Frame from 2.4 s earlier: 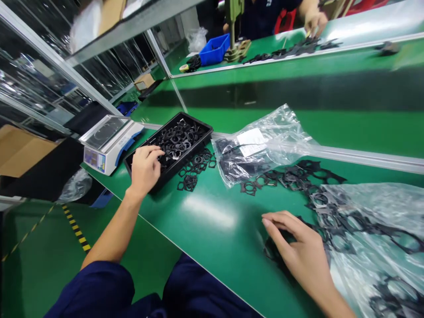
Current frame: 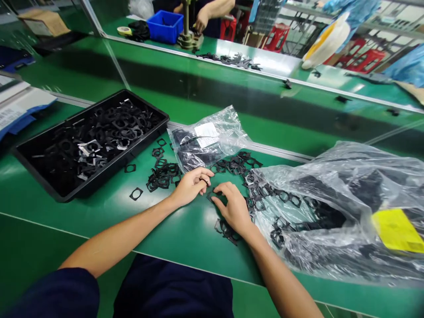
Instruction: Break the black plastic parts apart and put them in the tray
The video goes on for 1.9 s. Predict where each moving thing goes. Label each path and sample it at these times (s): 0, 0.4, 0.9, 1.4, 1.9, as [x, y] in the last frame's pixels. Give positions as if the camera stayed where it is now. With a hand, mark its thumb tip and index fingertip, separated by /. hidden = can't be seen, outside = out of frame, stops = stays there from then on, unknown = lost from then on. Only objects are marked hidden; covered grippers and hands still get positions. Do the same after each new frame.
black plastic ring frame: [212, 193] [216, 190] [214, 196] [218, 188] [210, 184]
left hand: [205, 184]/[213, 178] [210, 187]/[213, 184] [210, 191]/[216, 189] [209, 190]/[209, 192] [204, 191]/[204, 182]
right hand: [213, 196]/[211, 192] [220, 195]/[216, 193] [218, 197]/[216, 195] [222, 186]/[229, 188] [207, 185]/[209, 181]

